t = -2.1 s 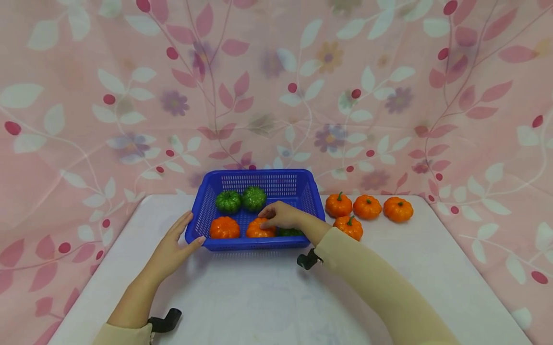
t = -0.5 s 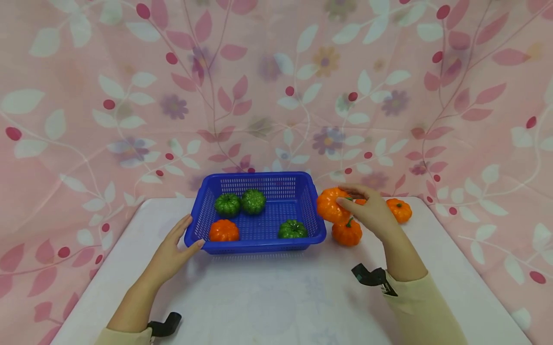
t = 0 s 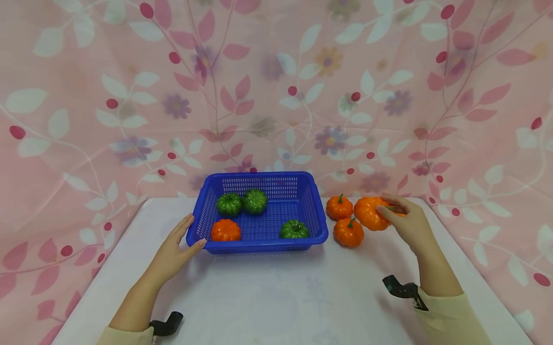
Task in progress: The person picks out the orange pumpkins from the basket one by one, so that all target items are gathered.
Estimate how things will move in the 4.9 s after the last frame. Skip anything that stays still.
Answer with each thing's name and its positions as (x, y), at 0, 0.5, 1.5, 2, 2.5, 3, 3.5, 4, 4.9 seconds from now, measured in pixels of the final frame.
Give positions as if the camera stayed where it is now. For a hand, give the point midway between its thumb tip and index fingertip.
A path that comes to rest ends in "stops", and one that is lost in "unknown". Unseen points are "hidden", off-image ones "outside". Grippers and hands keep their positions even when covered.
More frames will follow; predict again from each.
orange pumpkin: (372, 213) (384, 225) (378, 234) stops
right hand: (379, 202) (390, 215) (383, 225) (387, 220) (368, 201) (321, 197) (272, 200) (237, 208) (215, 223)

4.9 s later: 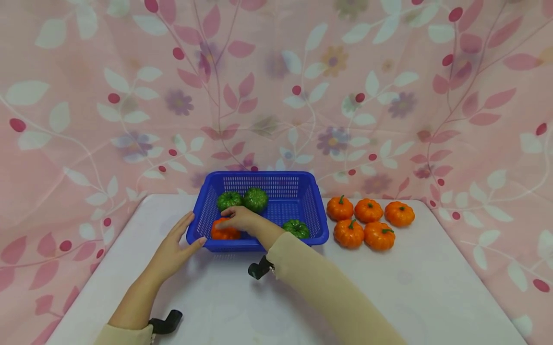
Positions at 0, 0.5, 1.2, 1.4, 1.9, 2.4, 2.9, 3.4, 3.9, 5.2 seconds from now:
orange pumpkin: (226, 230) (225, 229) (227, 217) (232, 207) (262, 190) (317, 188) (377, 195) (409, 212) (424, 222) (414, 239)
right hand: (215, 222) (215, 226) (221, 208) (227, 198) (260, 180) (319, 177) (385, 190) (414, 208) (425, 220) (418, 240)

